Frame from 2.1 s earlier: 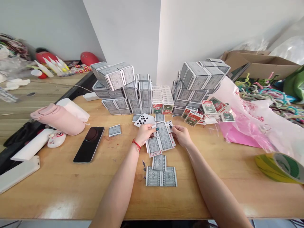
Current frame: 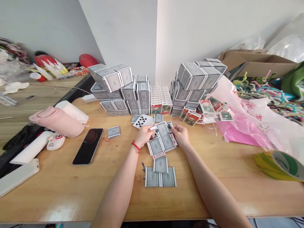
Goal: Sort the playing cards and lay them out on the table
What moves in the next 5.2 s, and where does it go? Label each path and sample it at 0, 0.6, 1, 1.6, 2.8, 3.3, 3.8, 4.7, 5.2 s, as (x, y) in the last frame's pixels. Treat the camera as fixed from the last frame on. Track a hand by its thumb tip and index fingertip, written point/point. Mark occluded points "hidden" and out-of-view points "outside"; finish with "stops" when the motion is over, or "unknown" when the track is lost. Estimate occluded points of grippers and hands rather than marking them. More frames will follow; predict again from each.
left hand: (159, 131)/(157, 132) (156, 131)/(157, 129) (159, 131)/(158, 132) (160, 131)/(159, 131) (162, 130)/(161, 131) (163, 130)/(157, 133) (161, 129)/(158, 133) (162, 136)/(159, 135) (161, 130)/(161, 128)

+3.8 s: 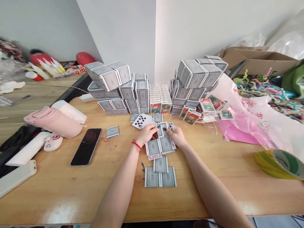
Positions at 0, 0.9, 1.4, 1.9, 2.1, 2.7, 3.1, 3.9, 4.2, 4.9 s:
large panel of interlocked playing cards: (161, 141) (162, 141) (162, 142) (164, 145) (165, 146) (166, 146) (165, 146) (166, 146) (164, 142) (161, 133)
left hand: (161, 129)/(157, 133) (162, 136)/(159, 135) (161, 130)/(161, 128) (159, 131)/(163, 126) (160, 133)/(163, 128) (162, 133)/(165, 128) (163, 132)/(168, 125) (168, 138)/(168, 124) (161, 137)/(166, 123) (157, 129)/(156, 122)
right hand: (165, 129)/(165, 130) (164, 129)/(165, 132) (165, 129)/(165, 130) (165, 129)/(165, 130) (165, 130)/(165, 131) (167, 130)/(165, 130) (166, 129)/(165, 128) (167, 129)/(166, 126) (168, 127)/(167, 124) (172, 124)/(174, 122)

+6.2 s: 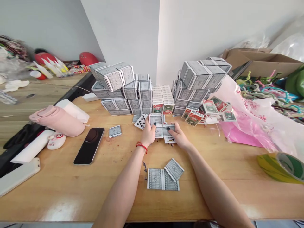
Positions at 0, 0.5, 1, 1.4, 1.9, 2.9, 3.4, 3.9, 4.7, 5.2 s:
large panel of interlocked playing cards: (161, 128) (161, 128) (162, 127) (160, 133) (160, 133) (161, 126) (158, 124) (150, 136) (152, 140) (164, 153)
single folded blue-backed card: (174, 170) (174, 170) (174, 170) (174, 170) (174, 170) (174, 170) (174, 170) (171, 170) (170, 129) (178, 128)
small strip of joined blue-backed cards: (162, 180) (162, 180) (162, 180) (162, 180) (162, 180) (162, 180) (162, 180) (161, 181) (174, 136) (173, 123)
left hand: (155, 124)/(152, 114) (156, 124)/(153, 114) (157, 125)/(156, 119) (157, 125)/(157, 122) (157, 129)/(158, 125) (155, 121)/(162, 119) (149, 122)/(156, 123) (143, 138)/(143, 133) (145, 138)/(146, 135) (154, 144)/(157, 141)
right hand: (168, 129)/(169, 126) (167, 130)/(169, 127) (176, 128)/(175, 119) (169, 128)/(170, 126) (169, 129)/(171, 120) (171, 126)/(173, 120) (181, 125)/(176, 122) (168, 185)/(163, 156) (173, 137)/(174, 130) (174, 130)/(178, 120)

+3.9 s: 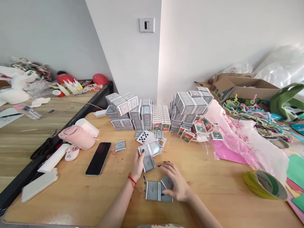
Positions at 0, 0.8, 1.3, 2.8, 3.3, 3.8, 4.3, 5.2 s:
large panel of interlocked playing cards: (149, 155) (151, 158) (159, 168) (155, 178) stops
single folded blue-backed card: (167, 182) (167, 145) (175, 144) (179, 145) (180, 143) stops
small strip of joined blue-backed cards: (158, 192) (171, 151) (170, 139) (168, 144) (169, 144) (166, 150) (169, 154) (167, 150)
black number playing card: (144, 137) (144, 137) (144, 137) (144, 137) (144, 138) (142, 140) (143, 141) (154, 140)
left hand: (144, 153)/(145, 148) (145, 153)/(146, 150) (153, 159)/(155, 155) (145, 147)/(140, 140) (144, 145)/(138, 138) (140, 146)/(137, 139) (143, 147)/(138, 139) (148, 141)/(151, 140)
right hand: (163, 195)/(160, 169) (170, 152)/(171, 146) (170, 146)/(175, 137) (178, 147)/(179, 141) (169, 150)/(173, 142) (165, 156)/(169, 144) (170, 154)/(171, 149) (166, 146)/(165, 141)

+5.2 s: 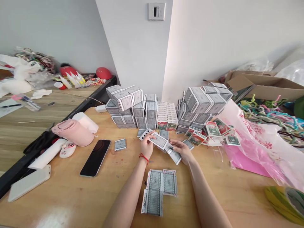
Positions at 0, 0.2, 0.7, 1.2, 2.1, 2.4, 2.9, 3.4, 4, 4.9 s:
small strip of joined blue-backed cards: (173, 153) (168, 155) (171, 152) (169, 151) (169, 149) (168, 148) (166, 145) (167, 146) stops
black number playing card: (159, 141) (157, 141) (153, 135) (155, 136) (157, 138) (157, 137) (157, 138) (157, 139) (160, 140) (161, 140)
left hand: (152, 142)/(155, 140) (154, 141)/(157, 139) (155, 139)/(146, 129) (157, 138)/(150, 127) (157, 139)/(151, 129) (157, 139)/(152, 130) (156, 139)/(154, 130) (155, 138)/(154, 130) (159, 140)/(159, 133) (160, 141)/(161, 134)
right hand: (172, 149)/(171, 142) (168, 152)/(165, 146) (172, 148)/(172, 146) (170, 146)/(170, 144) (169, 144)/(169, 143) (164, 150)/(167, 139) stops

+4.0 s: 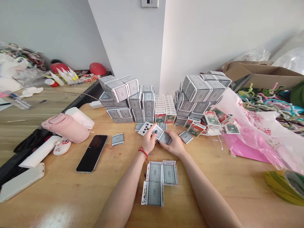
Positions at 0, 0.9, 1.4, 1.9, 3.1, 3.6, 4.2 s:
small strip of joined blue-backed cards: (166, 138) (167, 138) (176, 144) hidden (176, 146) stops
black number playing card: (158, 132) (159, 132) (160, 133) (160, 136) (165, 141) hidden hidden
left hand: (157, 132)/(157, 125) (159, 133)/(159, 126) (163, 138)/(158, 124) (163, 137)/(165, 134) (167, 136)/(167, 140) (167, 135)/(169, 137) (167, 136)/(167, 140)
right hand: (161, 143)/(163, 132) (162, 142)/(164, 131) (170, 133)/(163, 141) unknown

